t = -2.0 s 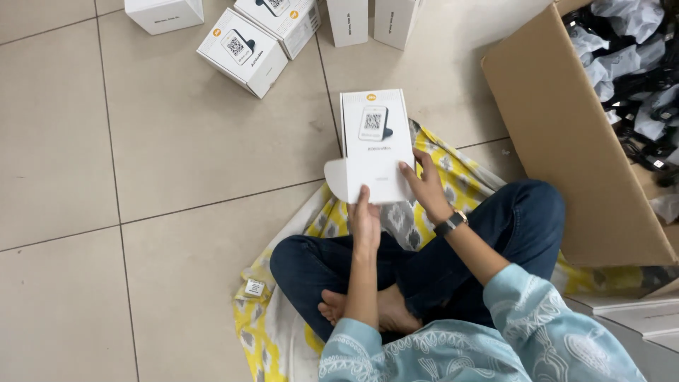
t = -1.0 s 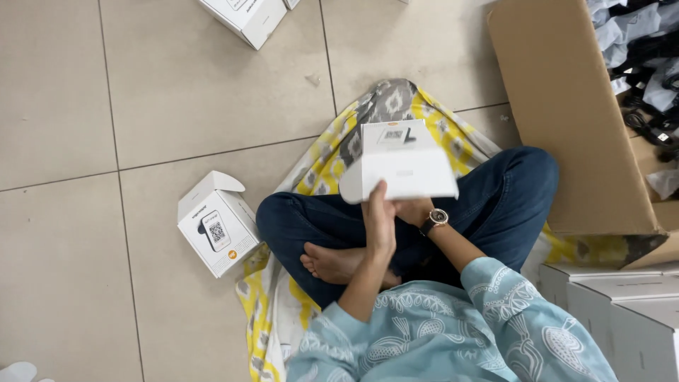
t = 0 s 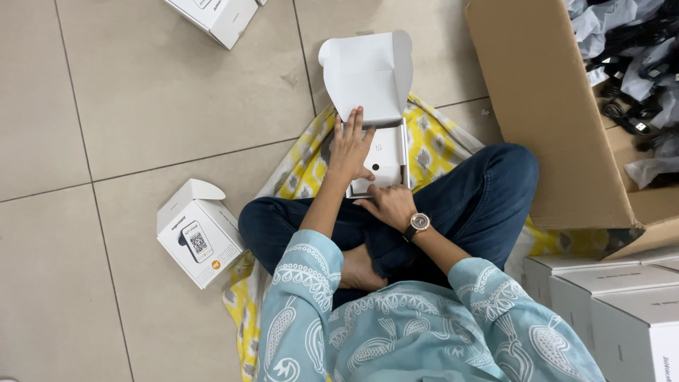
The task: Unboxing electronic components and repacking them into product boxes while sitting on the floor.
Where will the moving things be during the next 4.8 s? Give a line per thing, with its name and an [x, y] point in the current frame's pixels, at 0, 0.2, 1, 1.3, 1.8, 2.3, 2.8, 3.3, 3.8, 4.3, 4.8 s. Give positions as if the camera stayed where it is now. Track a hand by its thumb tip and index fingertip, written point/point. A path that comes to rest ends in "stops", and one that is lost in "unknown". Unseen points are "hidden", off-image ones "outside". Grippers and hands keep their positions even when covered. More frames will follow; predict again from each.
white product box with hinged lid: [376, 151] [375, 151] [378, 147] [377, 147] [376, 148] [391, 139] stops
coiled black cable: hidden hidden hidden hidden hidden outside [626, 106] [665, 104] outside outside [456, 177]
adapter in translucent plastic wrap: hidden hidden hidden hidden hidden hidden hidden hidden outside outside [411, 176]
left hand: [371, 181]/[373, 129] [373, 169]/[371, 135] [374, 177]/[374, 177] [377, 175]/[377, 175] [373, 179]/[378, 170] [584, 136]/[599, 109] [611, 162]/[617, 131] [611, 164]/[623, 129] [614, 164]/[630, 128] [592, 160]/[596, 118] [388, 172]/[400, 166]
right hand: [358, 204]/[374, 196] [358, 205]/[373, 198] [369, 204]/[372, 198] [370, 203]/[373, 198] [367, 204]/[373, 197] [624, 143]/[609, 138] [619, 107]/[634, 98] [658, 96]/[674, 94] outside [675, 99]/outside [453, 184]/[432, 164]

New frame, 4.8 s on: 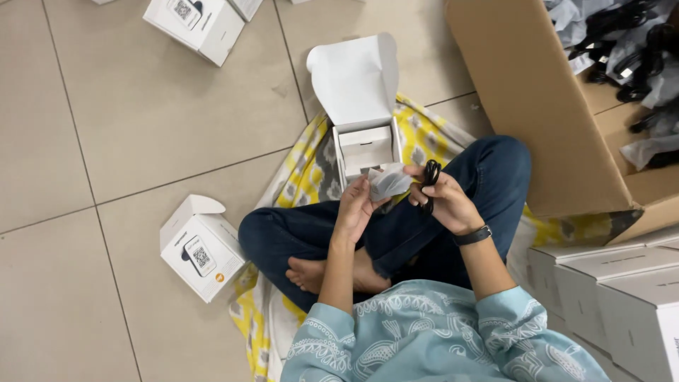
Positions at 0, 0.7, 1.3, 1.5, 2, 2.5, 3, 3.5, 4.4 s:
coiled black cable: [429, 183] [405, 205] [410, 194] [411, 188] [399, 167] [366, 157] [380, 146] stops
adapter in translucent plastic wrap: [388, 183] [383, 185] [385, 185] [388, 186] [371, 159] [330, 143] [368, 154] [368, 155] [368, 148]
left hand: [366, 179]/[378, 173] [359, 182]/[360, 185] [359, 189]/[351, 184] [396, 203]/[368, 179] [371, 171]/[357, 144] [342, 154]/[324, 139] [365, 165]/[361, 149] [364, 164]/[363, 142] [371, 179]/[366, 175]
right hand: [427, 189]/[406, 170] [390, 185]/[394, 192] [396, 184]/[394, 179] [395, 187]/[394, 182] [386, 166]/[390, 158] [361, 168]/[365, 140] [382, 165]/[380, 141] [387, 166]/[381, 135] [381, 155]/[390, 124]

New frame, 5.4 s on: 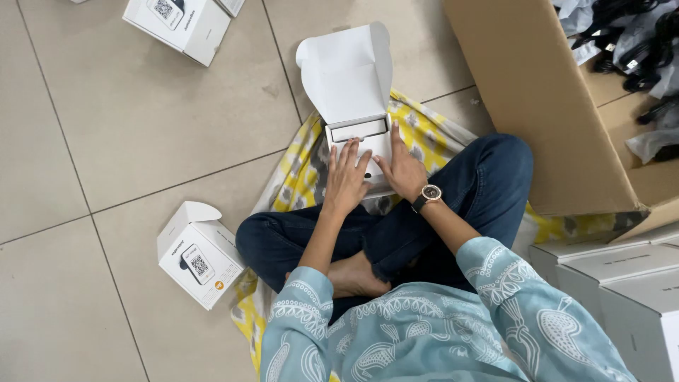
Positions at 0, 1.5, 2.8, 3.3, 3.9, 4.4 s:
white product box with hinged lid: [360, 149] [355, 164] [357, 174] [345, 178] [348, 165] [345, 167]
left hand: [370, 182]/[368, 151] [361, 186]/[352, 178] [320, 182]/[323, 164] [347, 195]/[321, 179] [364, 195]/[344, 181] [366, 201]/[338, 181]
right hand: [375, 161]/[400, 123] [393, 161]/[391, 155] [417, 161]/[423, 163] [379, 174]/[387, 143] [375, 173]/[389, 162] [373, 175]/[389, 160]

